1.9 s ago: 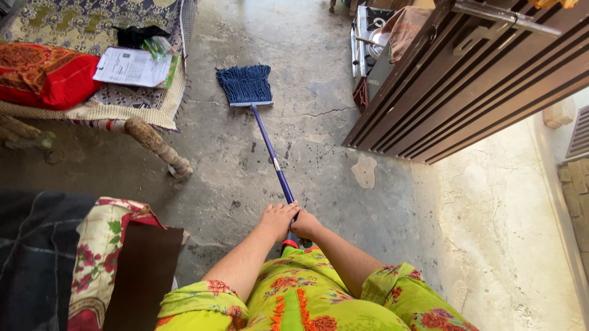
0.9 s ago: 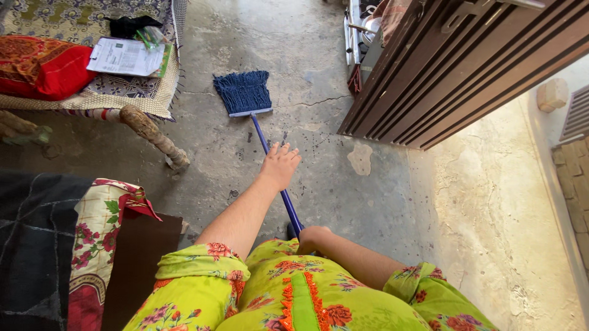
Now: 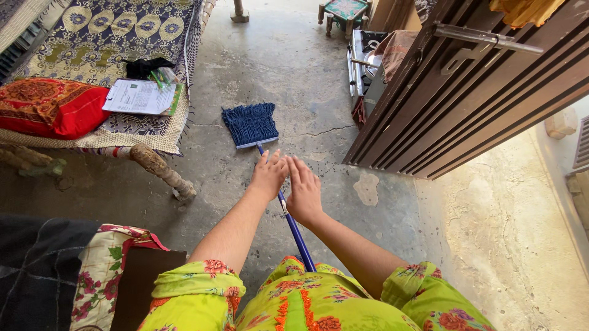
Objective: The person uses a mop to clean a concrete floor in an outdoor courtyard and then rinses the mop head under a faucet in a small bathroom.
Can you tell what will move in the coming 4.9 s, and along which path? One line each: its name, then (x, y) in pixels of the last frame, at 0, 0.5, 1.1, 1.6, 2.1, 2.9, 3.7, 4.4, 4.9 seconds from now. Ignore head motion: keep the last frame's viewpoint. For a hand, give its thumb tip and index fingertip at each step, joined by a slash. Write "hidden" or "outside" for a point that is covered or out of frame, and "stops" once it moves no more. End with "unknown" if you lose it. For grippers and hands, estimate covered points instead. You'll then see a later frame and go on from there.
blue string mop: (281, 198) (281, 198) (281, 198) (281, 198) (281, 198) (281, 198) (281, 198) (276, 197) (293, 208)
left hand: (279, 176)/(287, 159) (280, 178)/(286, 162) (281, 174)/(288, 161) (281, 174)/(286, 160) (280, 175)/(284, 159) (269, 187)/(272, 165) (263, 198)/(267, 179) (274, 247)/(285, 223) (294, 258)/(307, 239)
right hand: (296, 194)/(291, 158) (273, 203)/(241, 184) (279, 206)/(248, 179) (288, 205)/(262, 179) (283, 199)/(264, 179) (307, 185)/(309, 151) (287, 230)/(301, 230) (286, 251)/(291, 251) (301, 263)/(309, 251)

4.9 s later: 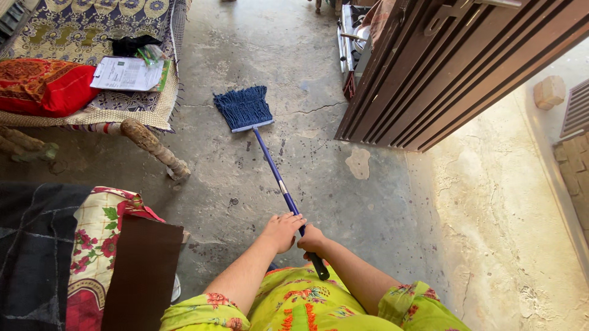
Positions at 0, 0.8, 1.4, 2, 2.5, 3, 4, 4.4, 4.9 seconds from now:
blue string mop: (278, 178) (326, 140) (342, 120) (329, 102) (295, 96) (261, 99) (296, 64) (306, 40) outside
left hand: (290, 238)/(303, 220) (342, 207)/(341, 197) (340, 162)/(338, 155) (316, 120)/(310, 115) (284, 117)/(283, 118) (253, 116)/(256, 124) (286, 110)/(276, 109) (299, 75)/(291, 79) outside
right hand: (297, 244)/(306, 233) (354, 220)/(353, 210) (347, 169)/(347, 173) (369, 61)/(328, 83) (321, 38)/(282, 64) (269, 9)/(241, 47) outside/(287, 16) (315, 4)/(294, 24) (328, 18)/(326, 17)

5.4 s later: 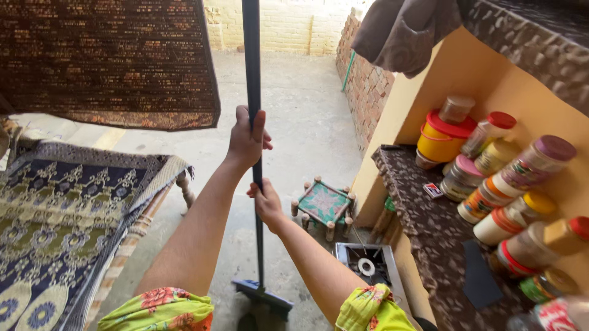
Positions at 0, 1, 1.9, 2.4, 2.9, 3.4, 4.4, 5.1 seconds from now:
blue string mop: (257, 165) (301, 77) (296, 61) (295, 55) (293, 52) (271, 41) (236, 27) (223, 19)
left hand: (263, 114)/(256, 120) (286, 124)/(283, 103) (289, 95)/(286, 79) (283, 87)/(281, 72) (286, 85)/(283, 73) (275, 55)/(276, 59) (240, 34)/(238, 38) (227, 24)/(225, 28)
right hand: (251, 184)/(251, 186) (294, 76)/(295, 83) (291, 54)/(294, 63) (293, 45)/(295, 53) (290, 45)/(291, 52) (267, 29)/(268, 34) (233, 22)/(236, 23) (225, 18)/(223, 15)

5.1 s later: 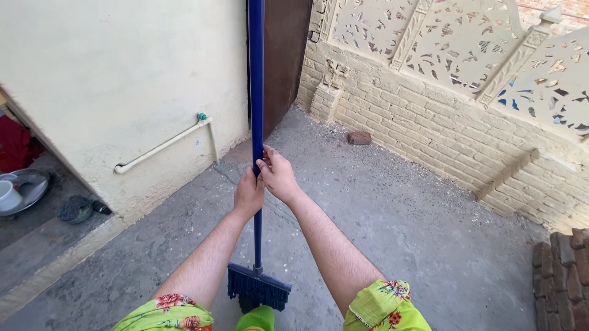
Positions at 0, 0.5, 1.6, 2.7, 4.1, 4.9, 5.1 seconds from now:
blue string mop: (258, 156) (253, 109) (235, 59) (237, 55) (248, 22) outside outside
dark brown wooden door: (283, 60) (283, 60) (283, 60) (288, 9) (357, 3) stops
left hand: (263, 170)/(259, 171) (257, 129)/(258, 130) (241, 71)/(237, 76) (240, 67)/(236, 73) (253, 48)/(250, 50) (220, 3)/(215, 4) outside/(203, 1)
right hand: (260, 162)/(262, 146) (253, 117)/(256, 104) (247, 62)/(240, 41) (255, 50)/(253, 34) (241, 22)/(249, 13) outside outside

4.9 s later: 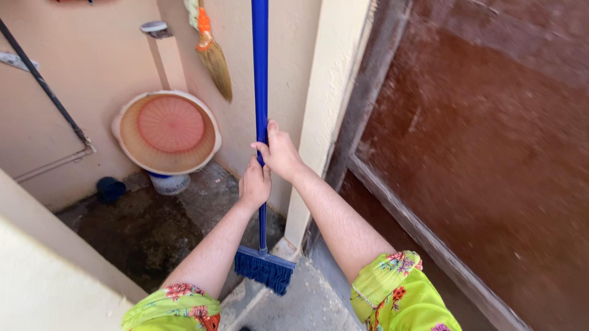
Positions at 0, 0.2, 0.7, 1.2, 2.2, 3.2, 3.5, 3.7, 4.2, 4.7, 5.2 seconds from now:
blue string mop: (261, 143) (245, 124) (186, 107) (153, 88) (132, 155) (81, 182) (38, 175) (18, 181) (4, 205) (13, 210) (12, 210)
left hand: (267, 165)/(261, 163) (252, 153)/(245, 151) (205, 149)/(195, 147) (172, 127)/(163, 128) (160, 184)/(140, 186) (87, 177)/(83, 175) (68, 186)/(64, 185) (51, 191)/(49, 193) (34, 213)/(25, 213) (44, 216)/(30, 215) (45, 214)/(51, 220)
right hand: (254, 143)/(268, 129) (235, 123)/(249, 110) (145, 42)/(161, 51) (110, 27)/(127, 36) (124, 171)/(128, 166) (69, 154)/(58, 155) outside outside outside outside outside

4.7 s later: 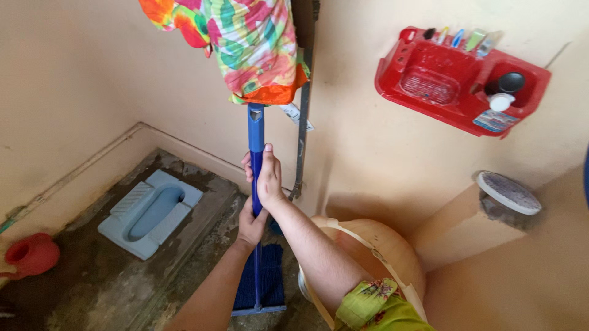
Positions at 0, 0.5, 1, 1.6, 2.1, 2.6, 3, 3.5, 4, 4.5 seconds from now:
blue string mop: (257, 202) (257, 201) (248, 205) (202, 189) (163, 178) (148, 208) (161, 222) (168, 239) (204, 289) (214, 306)
left hand: (267, 207)/(264, 194) (270, 202)/(267, 210) (269, 215)/(268, 218) (225, 190)/(221, 197) (158, 142)/(150, 159) (146, 187)/(155, 201) (171, 208)/(176, 217) (196, 225)/(198, 234) (209, 279)/(224, 281) (252, 265)/(263, 238)
right hand: (273, 146)/(248, 163) (239, 145)/(248, 154) (224, 152)/(228, 163) (165, 162)/(172, 148) (229, 176)/(228, 170) (252, 174)/(251, 173) (280, 205)/(282, 201) (267, 220)/(272, 216) (269, 223)/(275, 213) (268, 230)/(276, 218)

